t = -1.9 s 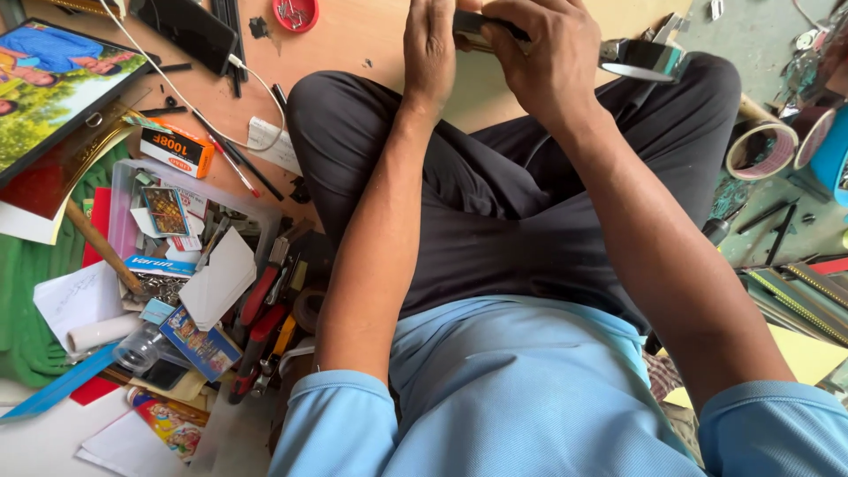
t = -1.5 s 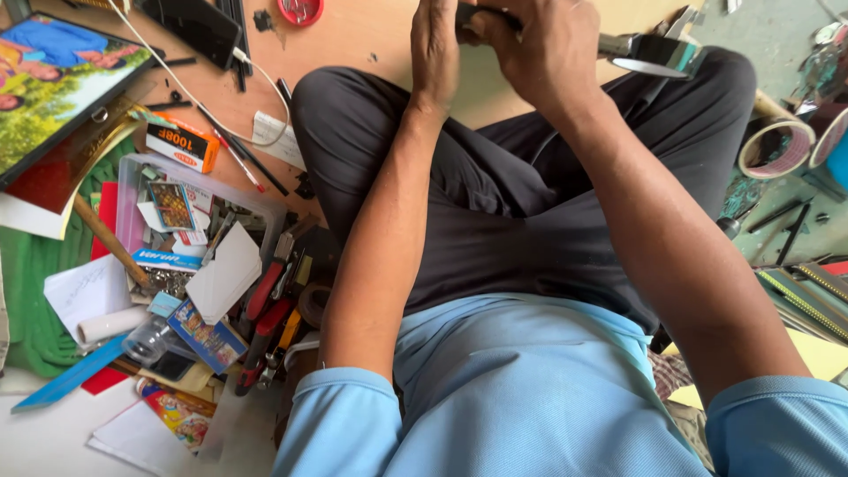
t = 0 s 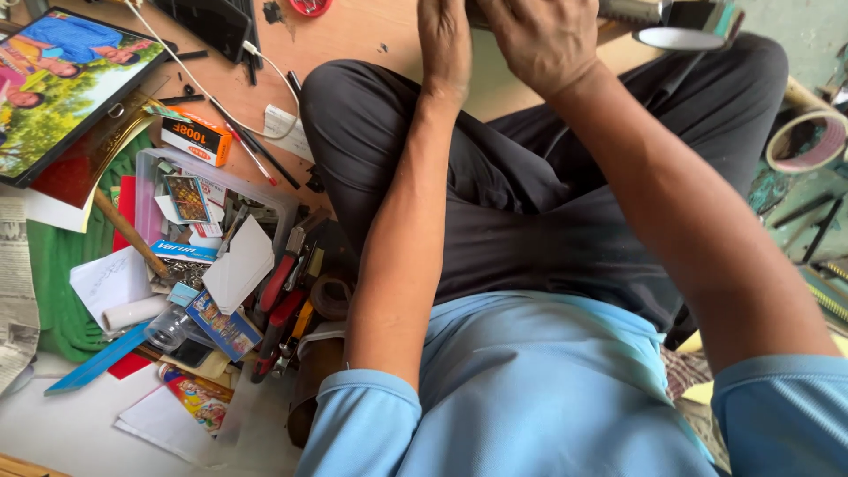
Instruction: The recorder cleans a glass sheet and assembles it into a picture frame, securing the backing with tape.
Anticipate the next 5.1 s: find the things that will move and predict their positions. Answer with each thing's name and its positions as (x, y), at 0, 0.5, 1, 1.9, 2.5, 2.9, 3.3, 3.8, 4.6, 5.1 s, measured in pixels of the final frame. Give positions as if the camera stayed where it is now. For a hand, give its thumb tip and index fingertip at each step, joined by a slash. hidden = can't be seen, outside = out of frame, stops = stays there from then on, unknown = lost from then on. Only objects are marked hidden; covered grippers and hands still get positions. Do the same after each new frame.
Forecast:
black-edged picture frame: (530, 11) (544, 24) (563, 31) (560, 55) (532, 66) (560, 61) (554, 56) (547, 66) (528, 55) (494, 49)
black tape roll: (686, 27) hidden hidden outside (536, 33) (679, 68) (646, 73) (619, 52) hidden hidden

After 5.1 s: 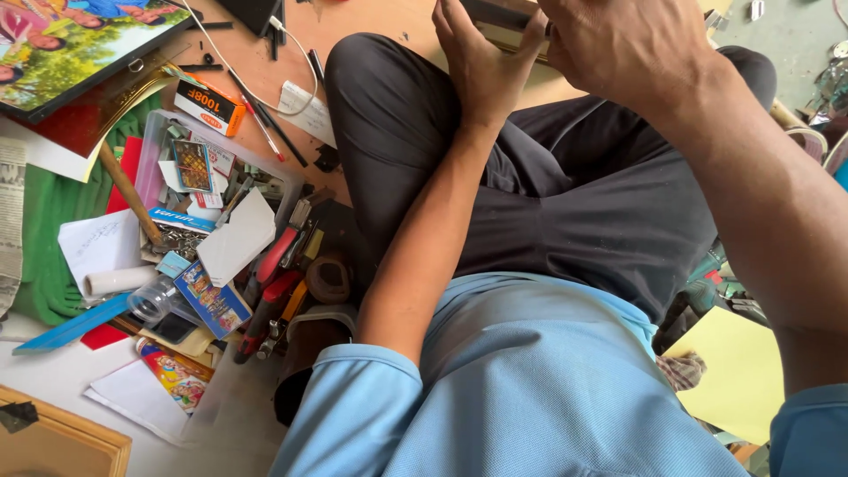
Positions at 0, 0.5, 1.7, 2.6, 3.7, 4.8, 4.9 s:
black-edged picture frame: (517, 27) (530, 31) (574, 27) (575, 19) (571, 19) (540, 21) (537, 18)
black tape roll: hidden hidden (685, 52) (690, 45) (697, 44) (693, 39) (692, 35)
left hand: (544, 7)/outside (510, 12)/outside (506, 39)/outside (530, 33)/outside (552, 45)/outside outside outside

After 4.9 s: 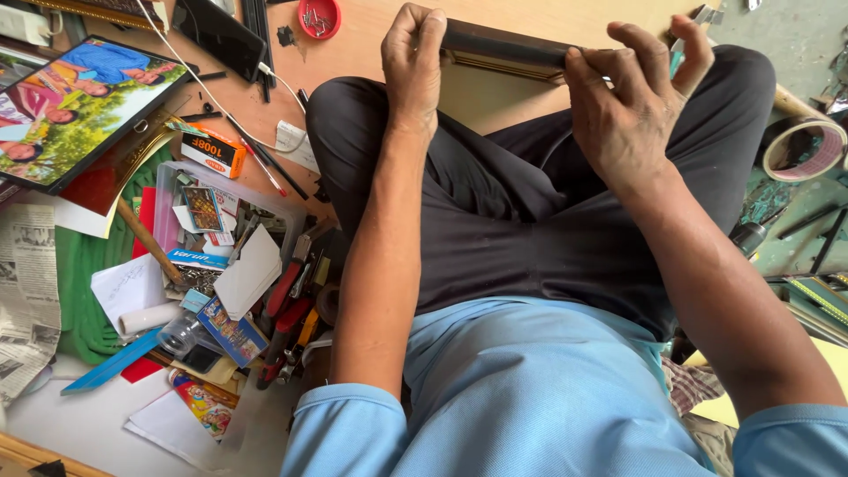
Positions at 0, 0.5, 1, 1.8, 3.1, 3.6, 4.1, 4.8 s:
black-edged picture frame: (506, 53) (509, 57) (504, 56) (498, 55) (487, 53) (490, 49) (498, 54) (513, 71)
black tape roll: (662, 64) (664, 40) (615, 65) stops
left hand: (441, 12)/(443, 36) (438, 10)/(441, 43) (438, 14)/(441, 45) (437, 14)/(447, 40) (425, 12)/outside (410, 18)/outside (406, 14)/outside (420, 20)/(429, 0)
right hand: (585, 75)/(578, 61) (579, 81)/(586, 67) (547, 66)/(545, 56) (513, 57)/(519, 40) (469, 46)/(465, 27) (454, 35)/(441, 19) (441, 37)/(428, 14) (458, 63)/(438, 26)

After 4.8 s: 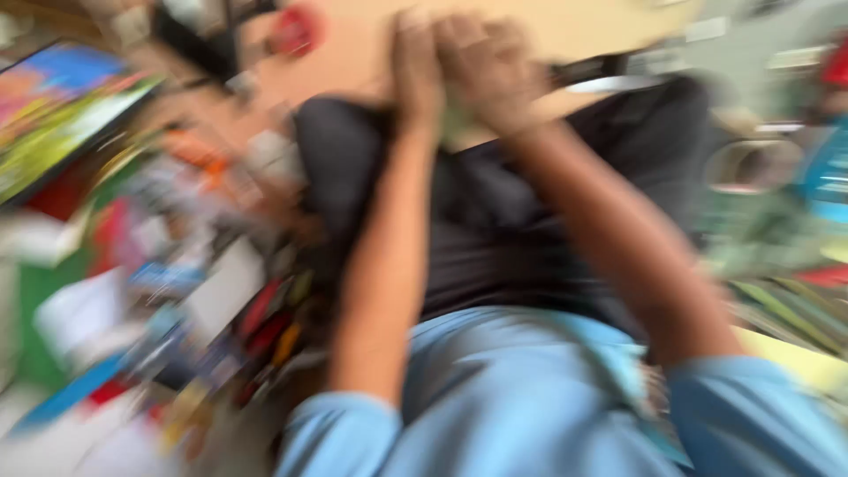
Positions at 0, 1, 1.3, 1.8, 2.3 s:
black tape roll: (616, 73) (764, 88) (670, 100) (668, 52) (663, 28)
left hand: (417, 21)/(425, 0) (421, 11)/outside (419, 12)/(426, 14) (414, 29)/(404, 35) outside
right hand: (456, 67)/(438, 30) (615, 87)/(616, 46) (605, 73)/(605, 51) (566, 63)/(565, 41) (563, 63)/(552, 38)

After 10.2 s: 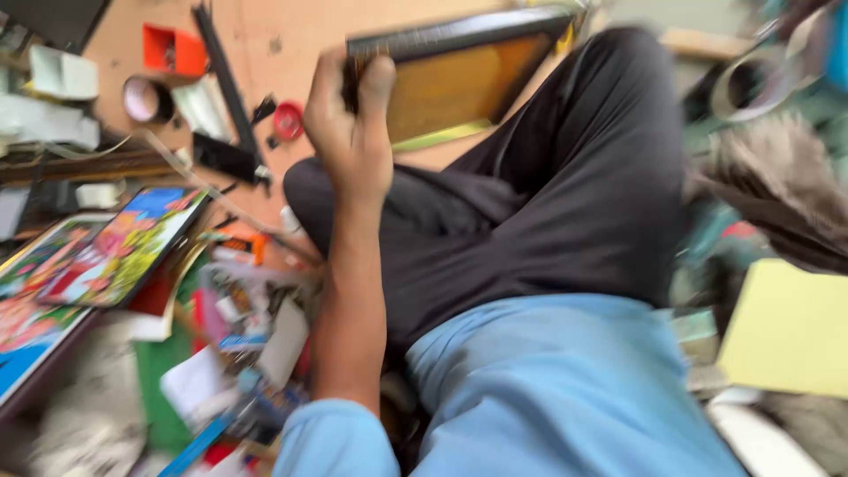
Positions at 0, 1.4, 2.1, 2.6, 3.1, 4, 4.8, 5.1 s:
black-edged picture frame: (453, 80) (611, 123) (523, 125) (592, 167) (586, 186) (590, 241) (559, 221) (597, 235)
checkered cloth rag: (782, 186) (738, 94) (683, 198) (629, 109) (656, 124) (522, 173) (682, 130) (640, 145)
left hand: (381, 60)/(376, 63) (574, 62)/(560, 72) (449, 58)/(493, 30) (587, 165)/(579, 125) (583, 214)/(559, 164) (532, 250)/(523, 223) (500, 246)/(497, 213) (523, 274)/(530, 225)
right hand: (722, 217)/(725, 199) (697, 163)/(732, 125) (660, 230)/(678, 211) (685, 135)/(702, 93) (704, 90)/(697, 57) (500, 207)/(510, 184) (776, 102)/(728, 101) (649, 168)/(645, 141)

